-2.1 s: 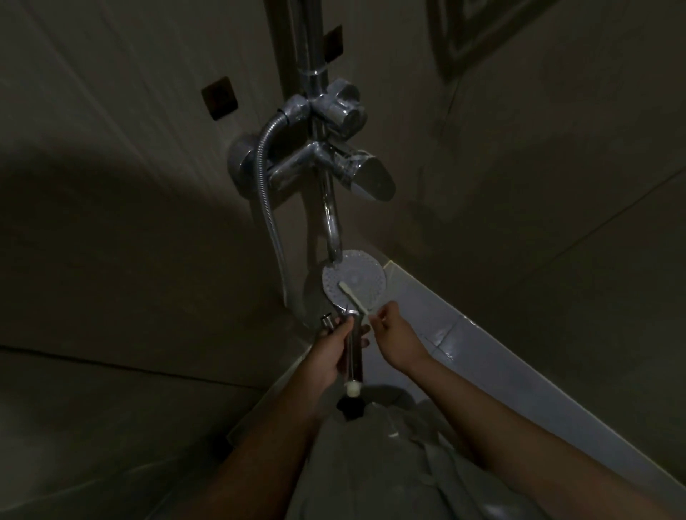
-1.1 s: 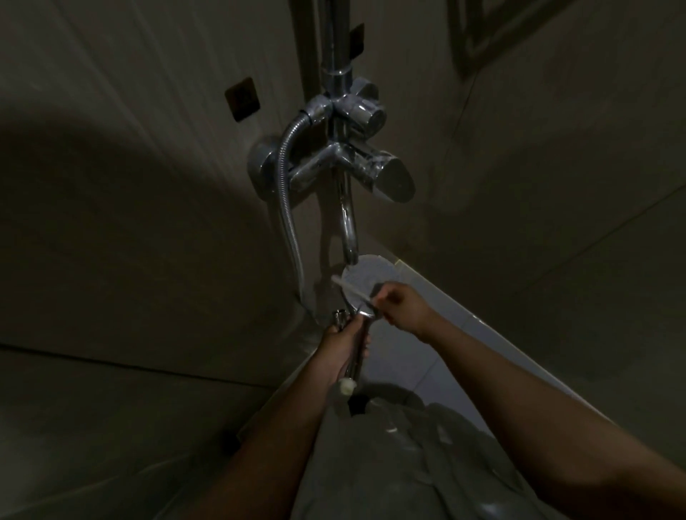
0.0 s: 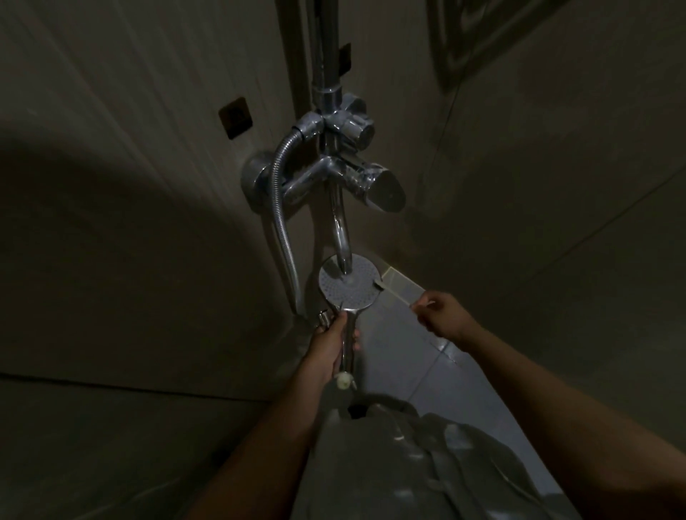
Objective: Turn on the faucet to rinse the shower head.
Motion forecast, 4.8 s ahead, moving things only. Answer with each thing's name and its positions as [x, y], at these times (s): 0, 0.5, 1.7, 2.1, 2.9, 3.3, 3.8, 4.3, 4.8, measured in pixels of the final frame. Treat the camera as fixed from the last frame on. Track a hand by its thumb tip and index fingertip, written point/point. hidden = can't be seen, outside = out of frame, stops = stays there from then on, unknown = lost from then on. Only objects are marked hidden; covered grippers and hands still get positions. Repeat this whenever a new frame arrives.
chrome handheld shower head: [349, 294] [359, 297] [348, 314] [343, 291] [342, 290] [361, 281] [345, 293] [346, 296] [384, 293]
white toothbrush: [400, 298] [441, 318] [453, 319] [437, 266] [443, 310] [454, 273] [427, 204] [414, 204] [471, 264]
left hand: [346, 313]/[355, 326] [353, 313]/[359, 327] [343, 334]/[349, 349] [339, 309]/[343, 326] [337, 305]/[344, 320] [353, 298]/[356, 315] [340, 310]/[347, 328] [341, 314]/[349, 332] [378, 312]/[381, 333]
right hand: [413, 305]/[417, 312] [454, 327]/[454, 334] [460, 335]/[454, 343] [439, 278]/[431, 283] [449, 325]/[447, 328] [456, 286]/[448, 288] [420, 218]/[410, 220] [406, 216]/[405, 229] [467, 273]/[458, 271]

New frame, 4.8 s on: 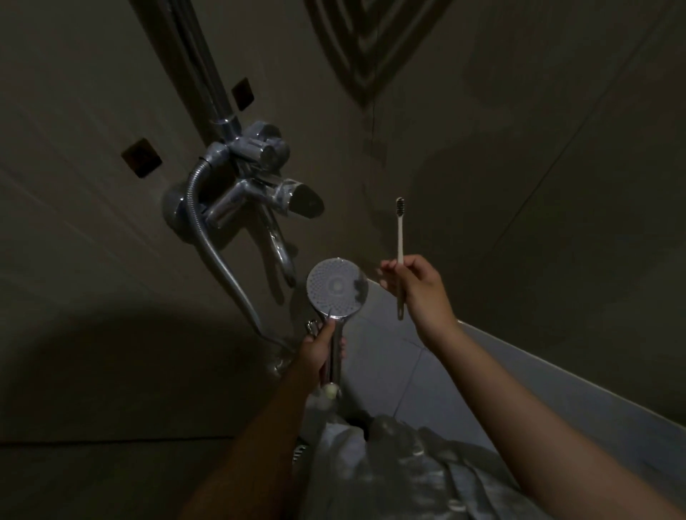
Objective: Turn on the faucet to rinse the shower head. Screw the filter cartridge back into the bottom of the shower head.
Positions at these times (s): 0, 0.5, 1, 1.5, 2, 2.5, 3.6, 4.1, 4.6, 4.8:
chrome handheld shower head: [337, 299] [466, 279] outside outside hidden hidden hidden hidden hidden hidden
white toothbrush: [400, 255] [551, 303] [674, 328] outside outside hidden hidden hidden hidden hidden
flexible metal shower hose: [255, 325] [312, 359] [431, 414] outside hidden hidden outside outside outside outside
left hand: [335, 318]/[341, 337] [460, 307]/[468, 318] outside outside unknown
right hand: [398, 264]/[389, 263] [536, 311]/[539, 315] [655, 337]/[648, 334] outside unknown

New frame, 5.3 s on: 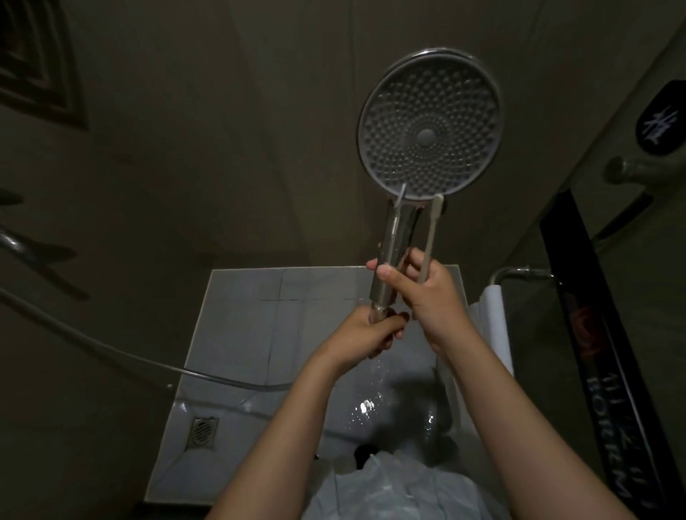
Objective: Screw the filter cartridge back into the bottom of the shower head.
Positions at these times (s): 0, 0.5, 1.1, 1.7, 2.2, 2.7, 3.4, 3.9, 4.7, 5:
chrome handheld shower head: [421, 157] [440, 167] [462, 176] [468, 188] [474, 197] [464, 197] [468, 207] [468, 208] [455, 206] [461, 208]
white toothbrush: [430, 249] [441, 250] [441, 253] [438, 257] [437, 264] [434, 266] [436, 271] [436, 272] [428, 274] [431, 272]
flexible metal shower hose: [177, 369] [196, 329] [190, 354] [193, 332] [183, 360] [185, 346] [183, 359] [184, 353] [177, 361] [178, 360]
left hand: [405, 316]/[400, 332] [413, 316]/[405, 327] [399, 316]/[399, 317] [389, 313]/[391, 313] [396, 323]/[379, 313] [380, 319]/[381, 319] [396, 322]/[391, 315] [383, 323]/[394, 330] [382, 328]/[397, 331] [385, 336]/[385, 331]
right hand: [379, 268]/[378, 257] [394, 265]/[398, 255] [398, 264]/[405, 257] [404, 266]/[409, 265] [401, 270]/[409, 269] [398, 277]/[405, 274] [400, 283]/[409, 285] [400, 282]/[404, 283] [394, 285]/[402, 288] [394, 283]/[401, 284]

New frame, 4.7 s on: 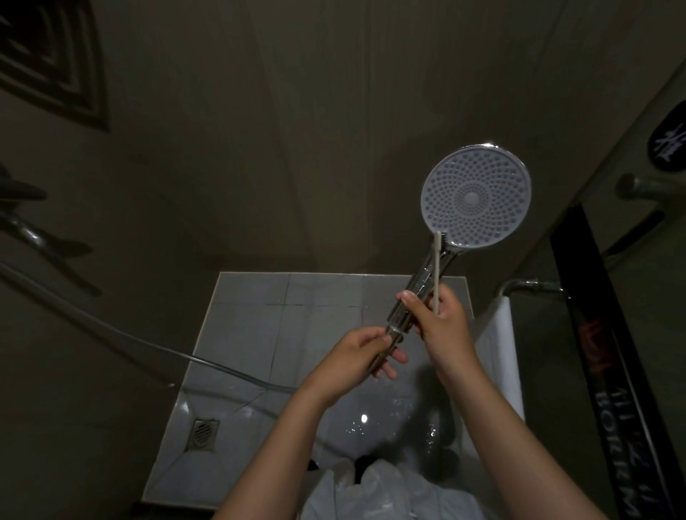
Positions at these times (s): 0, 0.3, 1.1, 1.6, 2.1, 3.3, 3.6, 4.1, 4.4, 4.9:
chrome handheld shower head: [465, 217] [472, 218] [460, 212] [456, 205] [434, 197] [462, 161] [461, 154] [464, 172] [438, 146] [438, 167]
white toothbrush: [436, 282] [439, 281] [433, 279] [435, 276] [421, 274] [437, 245] [432, 239] [438, 247] [429, 232] [429, 248]
flexible metal shower hose: [188, 357] [189, 356] [181, 366] [182, 357] [171, 377] [173, 372] [172, 369] [174, 364] [170, 376] [176, 368]
left hand: [389, 334]/[404, 337] [392, 342]/[392, 337] [387, 339]/[400, 346] [399, 344]/[391, 341] [380, 340]/[400, 337] [394, 318]/[410, 325] [387, 309]/[398, 320] [400, 317]/[405, 327] [394, 313]/[414, 334] [405, 325]/[398, 333]
right hand: [402, 292]/[410, 295] [402, 290]/[409, 291] [399, 291]/[404, 292] [398, 286]/[405, 287] [389, 286]/[396, 290] [400, 259]/[400, 259] [391, 253]/[398, 253] [399, 261]/[402, 264] [388, 251]/[389, 260] [388, 267]/[397, 274]

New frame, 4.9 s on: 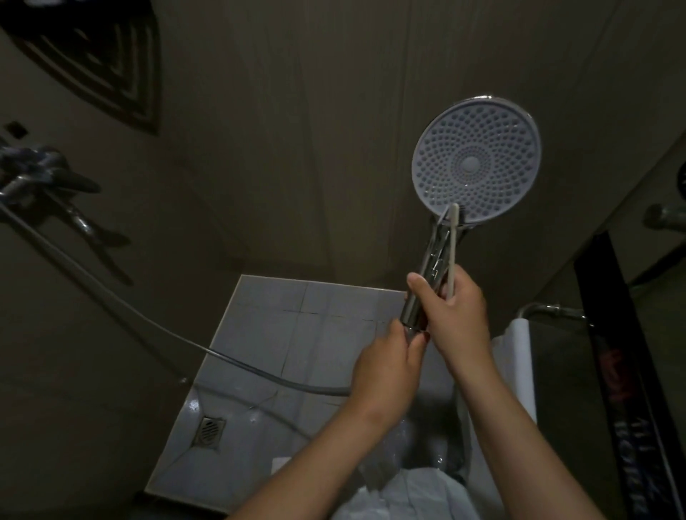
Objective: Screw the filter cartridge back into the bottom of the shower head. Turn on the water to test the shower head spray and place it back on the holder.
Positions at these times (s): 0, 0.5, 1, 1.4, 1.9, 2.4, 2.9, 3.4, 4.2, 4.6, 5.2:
chrome handheld shower head: [466, 184] [476, 160] [461, 175] [455, 180] [397, 148] [326, 58] outside outside [7, 57] [16, 60] [21, 72]
white toothbrush: [452, 261] [455, 244] [444, 257] [441, 260] [397, 242] [341, 181] [208, 44] [82, 51] [72, 116] [74, 117] [78, 128]
flexible metal shower hose: [207, 351] [206, 349] [204, 356] [212, 333] [174, 359] [152, 316] [49, 288] [1, 240] [84, 192] [82, 193] [85, 199]
left hand: [423, 333]/[416, 341] [419, 325]/[423, 342] [418, 329]/[413, 336] [420, 331]/[421, 339] [386, 294]/[389, 284] [336, 226]/[337, 228] [221, 112]/[239, 102] [91, 94]/[114, 89] [28, 159]/[45, 156] [12, 143]/[29, 136] [30, 140]/[33, 140]
right hand: [412, 275]/[419, 283] [414, 260]/[415, 260] [406, 267]/[419, 282] [398, 271]/[415, 284] [362, 259]/[372, 260] [316, 203]/[311, 205] [171, 61]/[177, 82] [57, 72]/[69, 87] [48, 130]/[61, 139] [56, 133]/[61, 140] [60, 142]/[64, 151]

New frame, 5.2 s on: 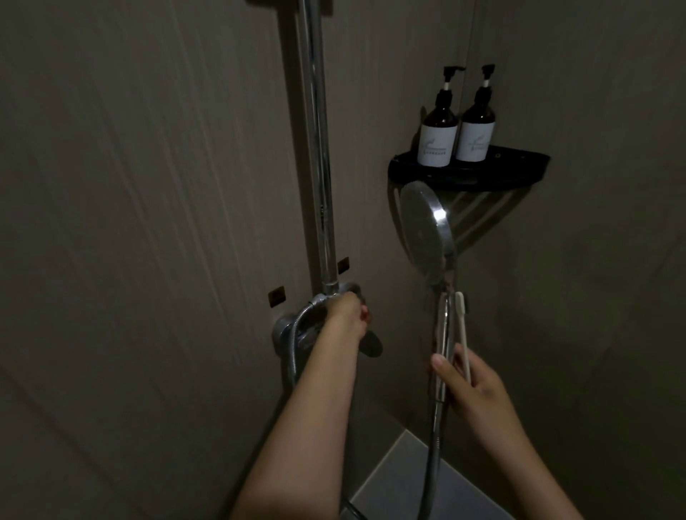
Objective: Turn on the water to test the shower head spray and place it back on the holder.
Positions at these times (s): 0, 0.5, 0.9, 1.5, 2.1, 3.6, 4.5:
chrome handheld shower head: [433, 255] [446, 263] [453, 256] [443, 264] [468, 278] [507, 302] [511, 306]
white toothbrush: [464, 345] [472, 345] [478, 340] [469, 348] [496, 360] [534, 391] [540, 397]
flexible metal shower hose: [432, 472] [439, 460] [437, 452] [433, 458] [459, 474] outside outside
left hand: [356, 291]/[361, 293] [342, 310]/[356, 294] [350, 307]/[359, 296] [352, 301]/[356, 299] [370, 332]/[364, 337] [363, 329]/[363, 337] [363, 329]/[363, 336]
right hand: [431, 355]/[423, 363] [441, 354]/[432, 360] [446, 351]/[440, 362] [439, 355]/[431, 369] [461, 365]/[461, 383] [495, 393]/[492, 411] [497, 399]/[496, 414]

